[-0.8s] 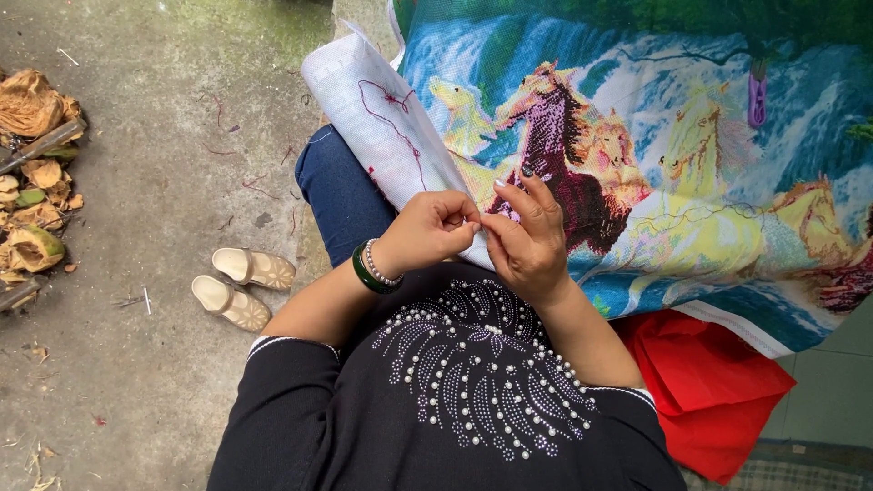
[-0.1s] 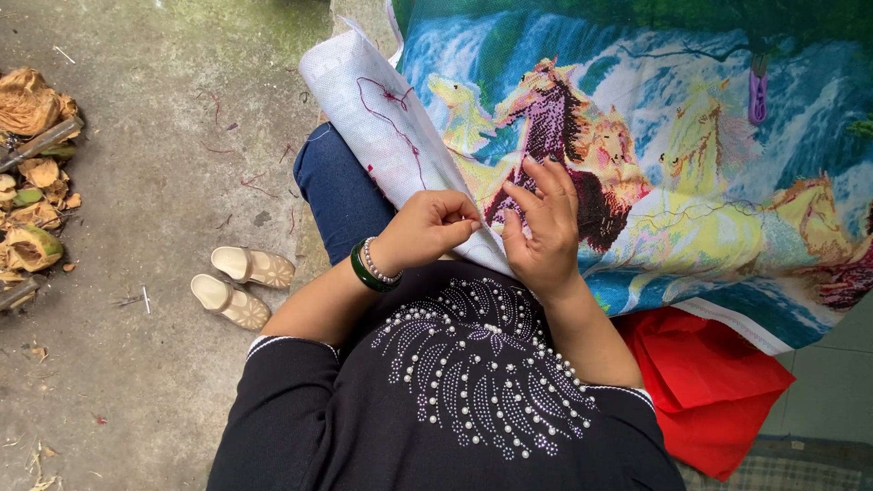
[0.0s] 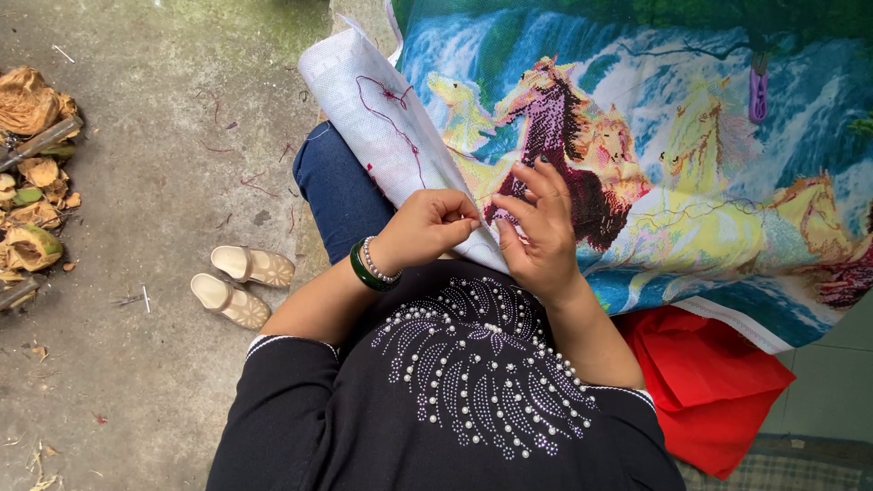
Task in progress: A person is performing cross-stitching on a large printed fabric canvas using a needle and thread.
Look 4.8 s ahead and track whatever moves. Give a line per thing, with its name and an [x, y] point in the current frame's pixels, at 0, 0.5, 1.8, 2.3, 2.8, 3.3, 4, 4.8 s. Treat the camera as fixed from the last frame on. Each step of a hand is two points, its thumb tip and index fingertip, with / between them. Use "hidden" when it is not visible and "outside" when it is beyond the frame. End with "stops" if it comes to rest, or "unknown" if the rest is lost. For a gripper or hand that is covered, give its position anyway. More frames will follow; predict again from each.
dark red embroidery floss length: [402, 134] [403, 134] [394, 175] [400, 185] [401, 191] [414, 201] [447, 207] [452, 245]
single dark red thread strand: hidden hidden hidden hidden hidden hidden [498, 261] [529, 246]
left hand: [473, 225]/[478, 225] [478, 225]/[489, 229] [408, 220]/[414, 220] [414, 235]/[431, 232] [412, 252]/[391, 254] [432, 245]/[430, 260] [455, 275]/[438, 289] [391, 250]/[385, 272]
right hand: [503, 216]/[493, 199] [488, 219]/[491, 220] outside/[836, 352] [835, 337]/[804, 337] [838, 318]/[818, 315] [453, 273]/[457, 274] [562, 202]/[559, 232] [620, 197]/[606, 226]

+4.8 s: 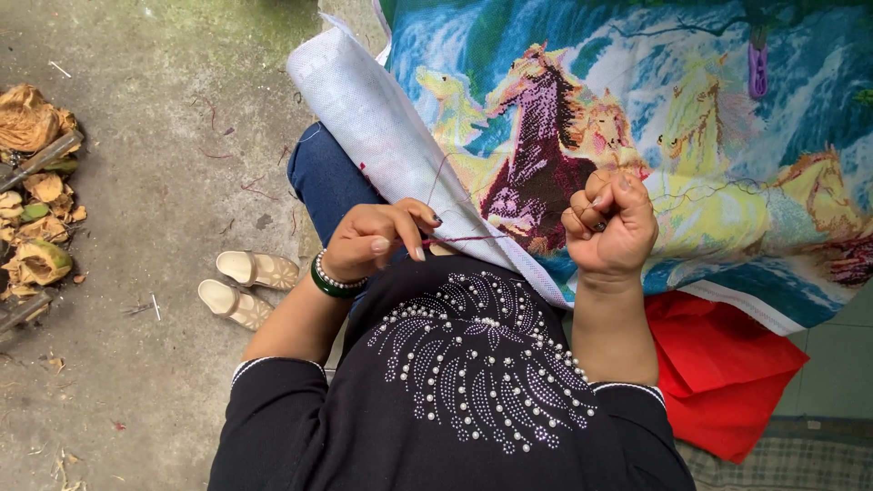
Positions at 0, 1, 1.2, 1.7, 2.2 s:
dark red embroidery floss length: [443, 237] [324, 199] stops
single dark red thread strand: [525, 235] [505, 218] [499, 219] [486, 221] [493, 216]
left hand: [383, 246]/[380, 268] [459, 213]/[463, 208] [454, 222]/[458, 219] [433, 229]/[433, 231] [411, 226]/[424, 224]
right hand: [616, 180]/[603, 210] [579, 180]/[569, 208] [582, 177]/[568, 206] [591, 180]/[579, 208] [641, 178]/[624, 197]

